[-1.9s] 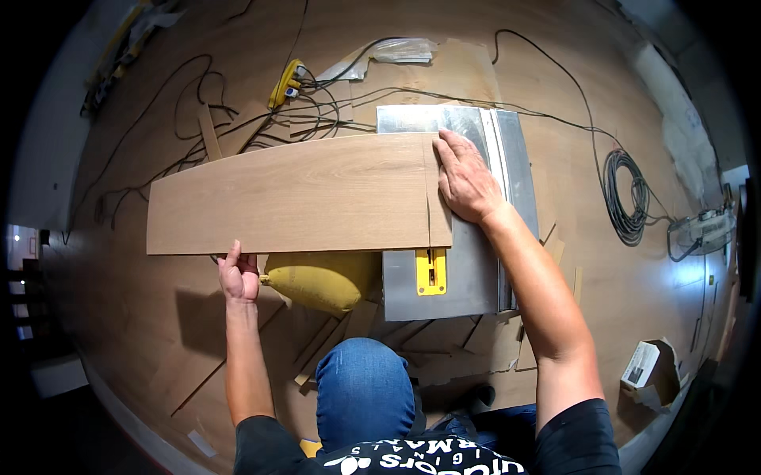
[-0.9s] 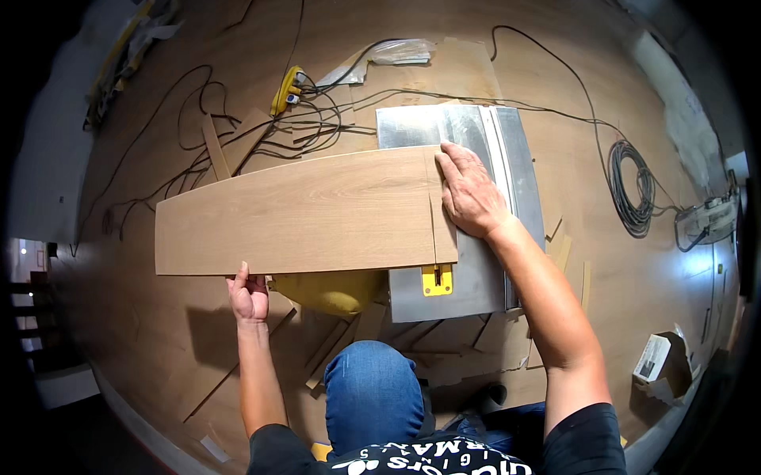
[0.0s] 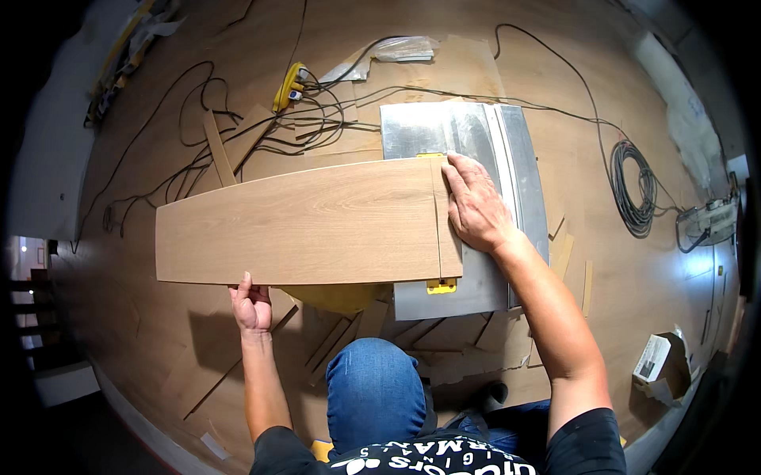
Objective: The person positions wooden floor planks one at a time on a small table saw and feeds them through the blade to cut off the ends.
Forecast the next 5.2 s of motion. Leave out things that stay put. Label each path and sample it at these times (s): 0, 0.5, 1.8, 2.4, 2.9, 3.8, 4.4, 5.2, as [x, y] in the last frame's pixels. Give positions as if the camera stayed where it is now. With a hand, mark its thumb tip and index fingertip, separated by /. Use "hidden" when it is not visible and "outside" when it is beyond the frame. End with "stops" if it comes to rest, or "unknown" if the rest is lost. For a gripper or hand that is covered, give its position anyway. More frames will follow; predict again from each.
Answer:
wide light oak floor plank: [307, 226] [307, 233] [308, 252] [306, 254] [307, 255] [300, 256] [232, 287] [234, 360]
narrow wooden end strip: hidden hidden [450, 245] [450, 249] [451, 251] [468, 289] hidden hidden
left hand: [246, 276]/[239, 263] [247, 282]/[237, 269] [248, 300]/[239, 285] [247, 303]/[237, 288] [246, 304]/[237, 290] [236, 309]/[234, 297] [192, 372]/[192, 361] [236, 379]/[233, 381]
right hand: [458, 200]/[452, 165] [459, 207]/[452, 172] [460, 227]/[455, 190] [459, 232]/[456, 193] [460, 234]/[456, 194] [482, 277]/[479, 239] [517, 127]/[514, 103] [512, 78]/[512, 64]

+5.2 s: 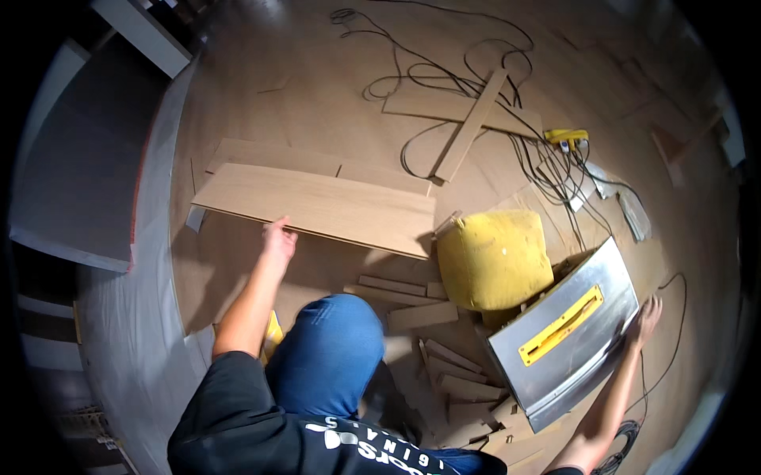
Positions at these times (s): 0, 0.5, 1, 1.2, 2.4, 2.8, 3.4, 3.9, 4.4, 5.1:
wide light oak floor plank: [312, 207] [352, 210] [347, 213] [349, 207] [330, 200] [335, 208] [489, 251] hidden hidden hidden
longer light oak floor planks: [312, 164] [312, 164] [312, 164] [312, 164] [304, 168] [340, 190] [570, 216] hidden hidden hidden
left hand: [295, 217]/[287, 214] [331, 225]/[328, 230] [346, 223]/[343, 231] [343, 220]/[342, 227] [318, 222]/[319, 224] [292, 209]/[303, 211] [372, 150]/[395, 179] unknown
right hand: [648, 306]/[656, 300] [549, 447]/[541, 441] [426, 303]/[435, 302] [427, 243]/[442, 244] [402, 220]/[409, 236] [393, 240]/[403, 255] [543, 406]/[522, 402] unknown

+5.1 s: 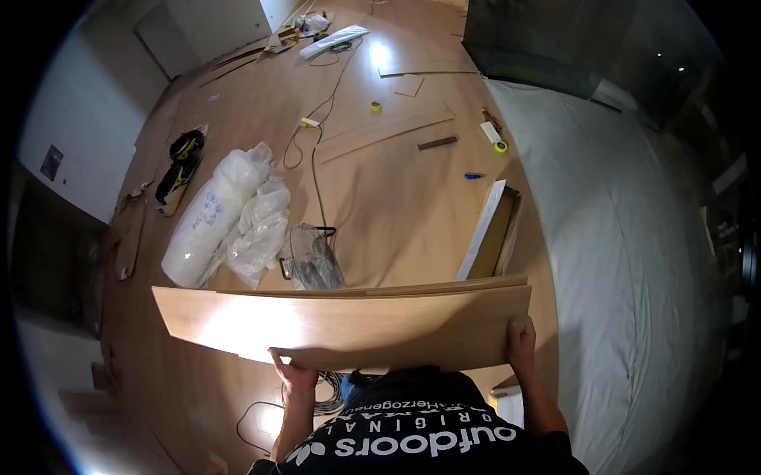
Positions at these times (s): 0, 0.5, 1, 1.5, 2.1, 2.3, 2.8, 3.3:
wide light oak floor plank: [363, 329] [367, 177] [376, 89] [368, 56] [370, 40] [372, 43] [372, 70] [365, 195]
longer light oak floor planks: [339, 315] [350, 187] [363, 103] [360, 69] [364, 48] [366, 50] [369, 71] [360, 186]
left hand: [269, 351]/[296, 338] [278, 230]/[302, 227] [305, 122]/[321, 127] [309, 85]/[326, 87] [327, 56]/[342, 60] [325, 60]/[339, 63] [327, 77]/[341, 79] [323, 201]/[338, 199]
right hand: [511, 322]/[513, 314] [473, 142]/[472, 141] [457, 67]/[458, 72] [435, 35]/[438, 37] [441, 25]/[442, 29] [440, 31]/[441, 34] [443, 69]/[446, 73] [462, 213]/[461, 213]

